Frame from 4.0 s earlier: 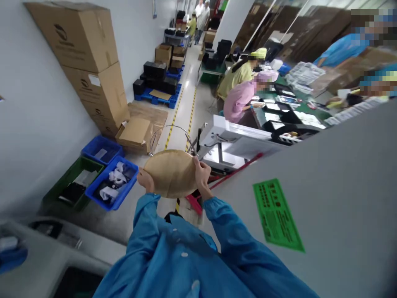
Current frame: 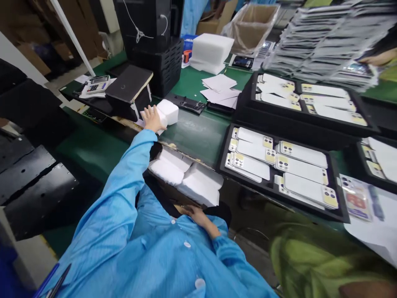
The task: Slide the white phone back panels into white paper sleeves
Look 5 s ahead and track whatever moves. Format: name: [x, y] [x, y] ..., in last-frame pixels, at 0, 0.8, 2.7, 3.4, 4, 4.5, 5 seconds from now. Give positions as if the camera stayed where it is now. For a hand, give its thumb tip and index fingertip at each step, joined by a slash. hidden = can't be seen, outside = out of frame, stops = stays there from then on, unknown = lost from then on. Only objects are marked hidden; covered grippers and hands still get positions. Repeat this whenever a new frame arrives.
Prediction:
round wooden stool: [184, 209] [176, 194] hidden hidden hidden hidden hidden
stack of white paper sleeves: [163, 114] [197, 128] [211, 114] stops
white paper sleeve: hidden hidden hidden [210, 153] [217, 153] [208, 148] [212, 146]
left hand: [171, 127]/[156, 105] [187, 139]/[192, 122] [213, 116]/[207, 112] [206, 147]/[205, 148] [216, 155]/[214, 154] [214, 150]/[217, 150] [215, 157]/[219, 154]
right hand: [185, 211]/[184, 208] [191, 136]/[190, 137] [215, 112]/[224, 102] [226, 150]/[224, 156] [226, 144]/[220, 152] [238, 168]/[239, 155] [244, 163]/[251, 161]

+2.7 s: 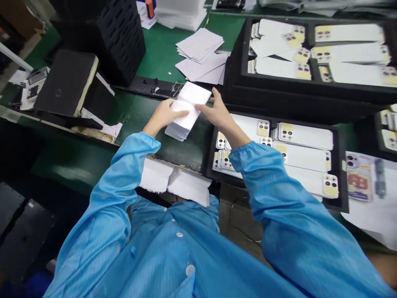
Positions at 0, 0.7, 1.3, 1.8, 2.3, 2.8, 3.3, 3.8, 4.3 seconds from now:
white paper sleeve: hidden [193, 170] [203, 166] [193, 155] [197, 150] [204, 154] [211, 152] [220, 160] [221, 170]
white phone back panel: [239, 161] [239, 161] [239, 161] [239, 165] [245, 165] [253, 169] [252, 180] [242, 171] [225, 166]
left hand: [189, 112]/[182, 105] [186, 160]/[185, 159] [199, 164]/[197, 164] [197, 156]/[201, 153] [201, 160]/[204, 156] [213, 161]/[217, 161] [219, 162]/[224, 162] [235, 184]/[250, 161] [236, 181]/[242, 157]
right hand: [194, 103]/[203, 85] [206, 171]/[208, 170] [206, 159]/[203, 161] [226, 172]/[227, 154] [234, 165]/[241, 162] [267, 181]/[281, 179] [261, 193]/[278, 192] [254, 184]/[261, 172] [246, 179]/[244, 159]

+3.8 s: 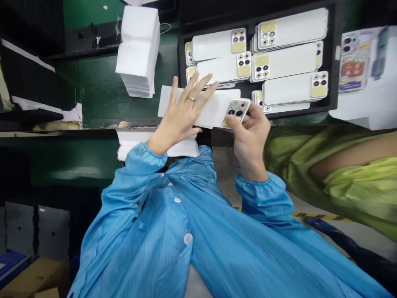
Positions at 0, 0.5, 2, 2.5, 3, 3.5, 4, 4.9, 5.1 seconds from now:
white paper sleeve: [185, 104] [188, 116] [99, 112] [104, 105] stops
white phone back panel: [218, 111] [199, 112] hidden hidden hidden hidden hidden hidden hidden
white phone back panel: [226, 94] [226, 94] [226, 94] [226, 94] [211, 103] [217, 101] [233, 93] [233, 109] [252, 113]
white paper sleeve: hidden hidden hidden hidden hidden hidden hidden [199, 60] [184, 98]
white paper sleeve: hidden hidden hidden hidden [127, 18] [195, 94] [141, 24] [138, 51] [138, 51]
left hand: [211, 126]/[218, 94] [210, 122]/[210, 93] [117, 107]/[99, 102] [156, 53]/[136, 38] [147, 34]/[113, 0] [191, 98]/[190, 89] [160, 39]/[146, 22] [177, 74]/[191, 67] [193, 112]/[201, 106]
right hand: [225, 117]/[234, 103] [216, 114]/[213, 95] unknown

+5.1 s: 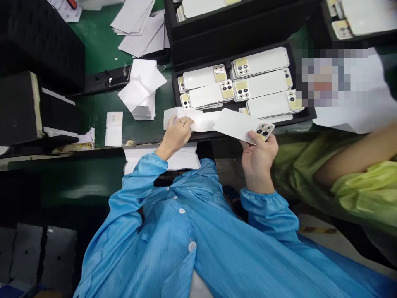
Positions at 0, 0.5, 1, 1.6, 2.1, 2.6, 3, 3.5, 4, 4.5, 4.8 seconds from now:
white phone back panel: [243, 127] [241, 130] [235, 132] [226, 138] [230, 137] [232, 136] [233, 134] [219, 133] [223, 129] [221, 132] [222, 132]
white paper sleeve: [182, 118] [175, 116] [179, 112] [183, 116] [184, 115] [185, 116] [185, 119] [180, 119] [190, 125] [191, 128] [196, 130]
left hand: [190, 129]/[197, 124] [202, 127]/[192, 118] [192, 120]/[187, 118] [196, 123]/[198, 123] [191, 126]/[198, 124] [197, 133]/[201, 127] [199, 134]/[204, 129] [196, 138]/[204, 115] [195, 136]/[207, 109] [197, 139]/[208, 115] [205, 139]/[215, 115]
right hand: [248, 133]/[259, 128] [246, 135]/[256, 133] [242, 138]/[252, 136] [234, 140]/[249, 134] [236, 139]/[252, 128] unknown

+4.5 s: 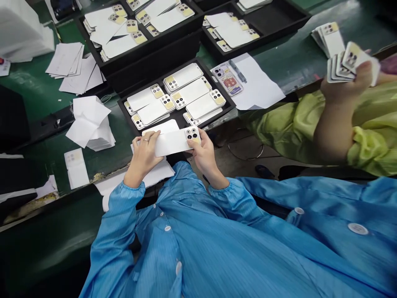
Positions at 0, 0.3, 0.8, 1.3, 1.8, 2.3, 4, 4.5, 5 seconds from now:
white phone back panel: [175, 142] [176, 142] [174, 145] [164, 150] hidden hidden hidden hidden hidden
white paper sleeve: [150, 146] [154, 146] [155, 150] [155, 152] [152, 158] [68, 175] [75, 167] stops
white phone back panel: [162, 127] [162, 127] [162, 127] [162, 127] [162, 127] [161, 136] [163, 137] [170, 132] [157, 138]
left hand: [159, 153]/[160, 131] [165, 152]/[164, 130] [167, 154]/[168, 133] [172, 154]/[174, 134] [169, 160]/[172, 140] [79, 172]/[65, 158] [84, 154]/[66, 156] [64, 145]/[43, 148] [98, 116]/[100, 113]
right hand: [185, 139]/[190, 128] [185, 141]/[189, 129] [178, 145]/[181, 135] [172, 149]/[166, 142] [168, 156]/[165, 154] [157, 144]/[152, 132] [154, 132]/[158, 130] [178, 126]/[177, 116] [168, 145]/[171, 137]

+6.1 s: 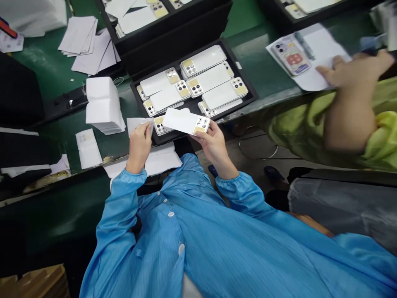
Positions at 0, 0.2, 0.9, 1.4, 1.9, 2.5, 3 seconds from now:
white phone back panel: [186, 123] [189, 124] [196, 124] [194, 129] [194, 137] [186, 134] [173, 131]
white paper sleeve: [140, 127] [146, 128] [140, 122] [151, 128] [152, 128] [157, 126] [160, 135]
left hand: [150, 126]/[155, 124] [155, 126]/[157, 126] [143, 121]/[147, 116] [167, 131]/[169, 128] [166, 130]/[169, 125] [172, 131]/[174, 128] [173, 144]/[178, 120]
right hand: [194, 133]/[202, 119] [196, 133]/[204, 120] [200, 137]/[217, 123] [199, 141]/[214, 128] [197, 145]/[210, 128] [188, 144]/[198, 124] [182, 136]/[183, 118]

